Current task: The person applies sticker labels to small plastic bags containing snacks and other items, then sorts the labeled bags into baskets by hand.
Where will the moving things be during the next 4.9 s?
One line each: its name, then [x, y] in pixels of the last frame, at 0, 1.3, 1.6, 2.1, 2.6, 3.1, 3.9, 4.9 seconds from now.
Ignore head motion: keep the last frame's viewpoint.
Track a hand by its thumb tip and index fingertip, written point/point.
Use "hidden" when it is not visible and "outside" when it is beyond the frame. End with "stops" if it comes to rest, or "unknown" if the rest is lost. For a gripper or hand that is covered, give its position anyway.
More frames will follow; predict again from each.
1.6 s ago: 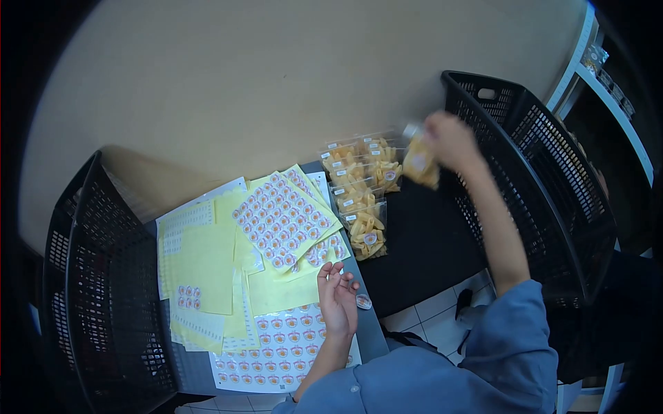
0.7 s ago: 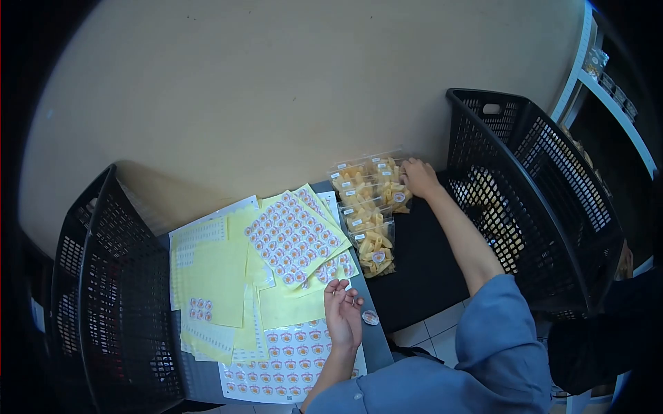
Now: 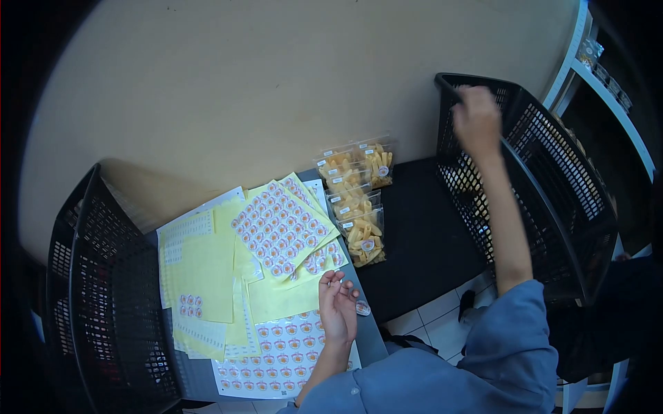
clear bags of yellow snacks: [378, 165] [386, 175] [450, 91] [517, 122] hidden hidden hidden hidden
clear bag of yellow snacks: [365, 242] [365, 242] [365, 242] [365, 242] [365, 242] [394, 215] hidden hidden
clear bag of yellow snacks: [352, 204] [352, 204] [352, 204] [352, 204] [352, 204] [352, 204] [352, 204] [524, 76]
left hand: [334, 283]/[332, 272] [333, 281]/[331, 271] [341, 282]/[341, 274] [345, 284]/[345, 276] [348, 286]/[348, 277] stops
right hand: [462, 106]/[463, 92] [390, 155]/[394, 153] [455, 84]/[458, 84] [544, 92]/[547, 88] [410, 168]/[421, 142] [419, 172]/[416, 159] [482, 116]/[482, 100] [542, 73]/[552, 77]

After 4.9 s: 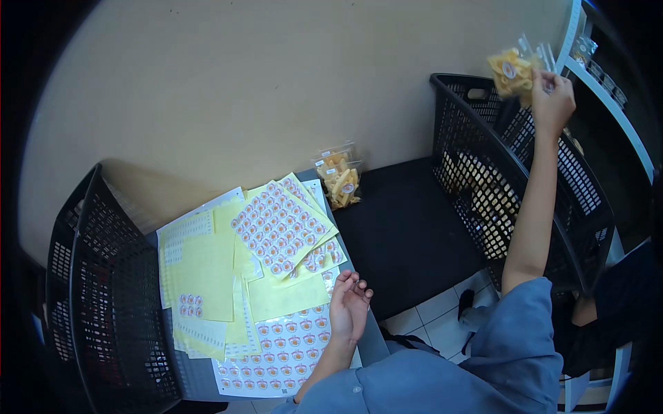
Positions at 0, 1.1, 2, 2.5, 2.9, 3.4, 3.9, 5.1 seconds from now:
clear bag of yellow snacks: [342, 185] [345, 196] [510, 97] hidden hidden hidden hidden hidden
clear bag of yellow snacks: [335, 164] [335, 164] [335, 164] [335, 164] [336, 161] [507, 127] hidden hidden
left hand: [349, 280]/[350, 273] [338, 280]/[339, 272] [341, 280]/[344, 273] [339, 280]/[339, 272] [335, 276]/[336, 271] [362, 283]/[361, 275] [326, 342]/[313, 328] outside
right hand: [533, 70]/[543, 73] [343, 167]/[351, 157] [538, 87]/[541, 77] [357, 150]/[366, 137] [341, 148]/[346, 145] [507, 111]/[525, 110] [470, 104]/[482, 101] [49, 293]/[42, 292]

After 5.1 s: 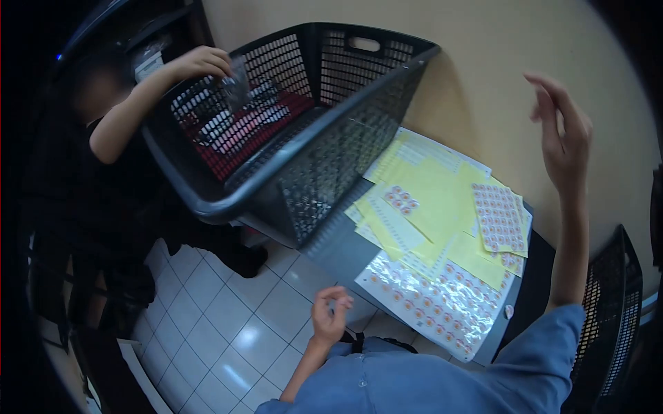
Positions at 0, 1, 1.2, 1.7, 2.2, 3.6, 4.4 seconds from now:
zip bag of dark striped snacks: hidden [311, 201] [306, 202] [293, 205] [267, 157] [468, 264] [466, 271]
left hand: [349, 301]/[349, 292] [213, 282]/[205, 276] [217, 276]/[210, 270] [224, 273]/[217, 266] [232, 275]/[228, 267] [470, 263]/[474, 244] [471, 260]/[473, 256]
right hand: [541, 95]/[529, 78] [309, 214]/[314, 186] [315, 216]/[312, 203] [296, 222]/[301, 216] [264, 143]/[263, 142] [489, 255]/[490, 254] [475, 260]/[477, 258]

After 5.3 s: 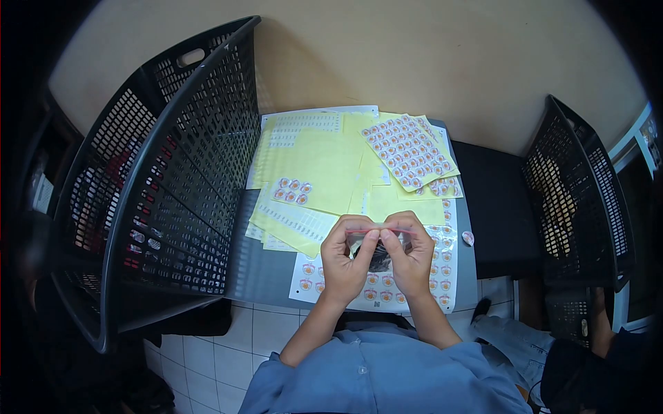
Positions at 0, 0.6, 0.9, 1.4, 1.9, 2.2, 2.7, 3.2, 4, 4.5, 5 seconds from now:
zip bag of dark striped snacks: [376, 252] [373, 243] [373, 243] [362, 244] [284, 288] [256, 253] [276, 211] [273, 211] [284, 211] [297, 206] [302, 212]
round pink logo sticker: [307, 187] [307, 187] [307, 187] [307, 187] [307, 187] [307, 187] [306, 188] [306, 190] [329, 168] [320, 185] [346, 201]
left hand: [375, 233]/[374, 229] [367, 228]/[367, 227] [363, 225]/[363, 224] [338, 223]/[355, 225] [253, 255]/[273, 261] [247, 219]/[255, 213] [267, 192]/[281, 186] [267, 192]/[270, 195] [268, 193]/[285, 184] [271, 200]/[286, 186] [314, 226]/[298, 201]
right hand: [382, 233]/[384, 229] [390, 226]/[384, 222] [394, 226]/[385, 221] [391, 227]/[379, 223] [342, 254]/[332, 246] [317, 183]/[310, 178] [309, 190]/[308, 184] [302, 192]/[308, 185] [328, 164]/[324, 171] [326, 184]/[304, 181] [355, 202]/[353, 198]

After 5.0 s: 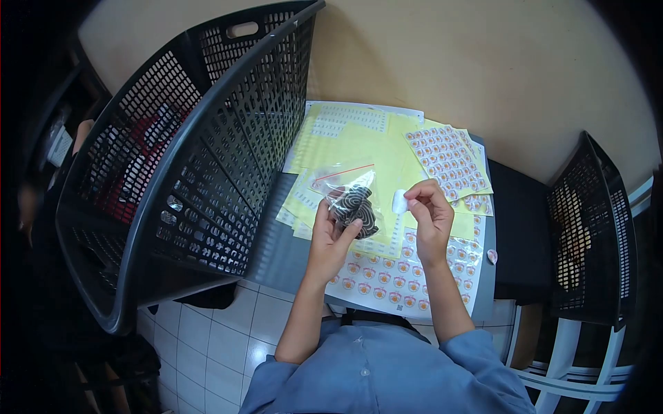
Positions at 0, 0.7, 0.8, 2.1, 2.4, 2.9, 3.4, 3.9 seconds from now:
zip bag of dark striped snacks: [350, 205] [368, 212] [369, 212] [382, 247] [381, 235] [384, 224] [379, 229] [370, 235]
round pink logo sticker: [400, 202] [399, 204] [393, 212] [390, 239] [387, 232] [388, 224] [384, 232] [373, 239]
left hand: [361, 221]/[347, 193] [375, 226]/[363, 196] [376, 226]/[364, 195] [378, 247]/[386, 223] [387, 236]/[383, 211] [383, 225]/[379, 204] [372, 229]/[373, 210] [368, 233]/[368, 221]
right hand: [408, 204]/[407, 200] [411, 202]/[406, 187] [406, 206]/[401, 180] [401, 230]/[371, 218] [397, 231]/[381, 198] [391, 229]/[415, 196] [396, 226]/[412, 201] [377, 240]/[402, 210]

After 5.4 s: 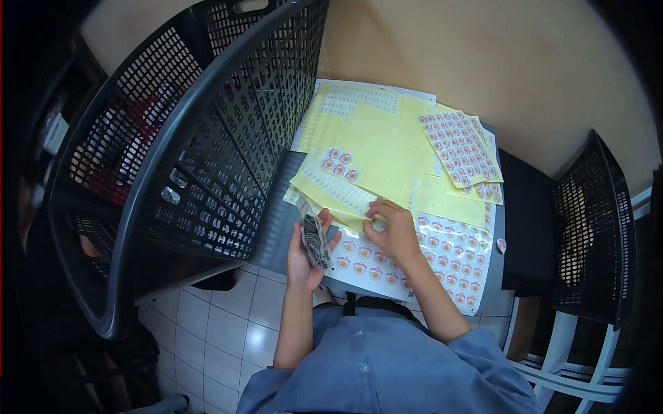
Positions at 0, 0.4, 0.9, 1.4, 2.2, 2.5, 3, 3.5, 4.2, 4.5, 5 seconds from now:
zip bag of dark striped snacks: [314, 237] [321, 228] [381, 203] [405, 197] [412, 219] [390, 222] [322, 221] [305, 224] stops
round pink logo sticker: hidden [317, 227] hidden hidden hidden hidden [324, 221] [298, 227] stops
small white label sticker: [371, 218] [377, 203] [376, 218] [391, 221] [411, 226] [387, 228] [386, 204] hidden hidden hidden hidden
left hand: [293, 222]/[319, 210] [305, 227]/[316, 212] [387, 227]/[372, 196] [412, 229]/[389, 196] [424, 235]/[409, 199] [401, 235]/[386, 201] [322, 221]/[304, 198] [300, 223]/[289, 201] stops
right hand: [370, 223]/[373, 214] [381, 209]/[382, 206] [377, 229]/[384, 226] [393, 230]/[399, 218] [408, 231]/[421, 211] [382, 235]/[396, 217] [397, 205]/[397, 202] [371, 217]/[376, 217] [372, 220]/[376, 218] [371, 223]/[376, 219] [375, 212]/[384, 199]

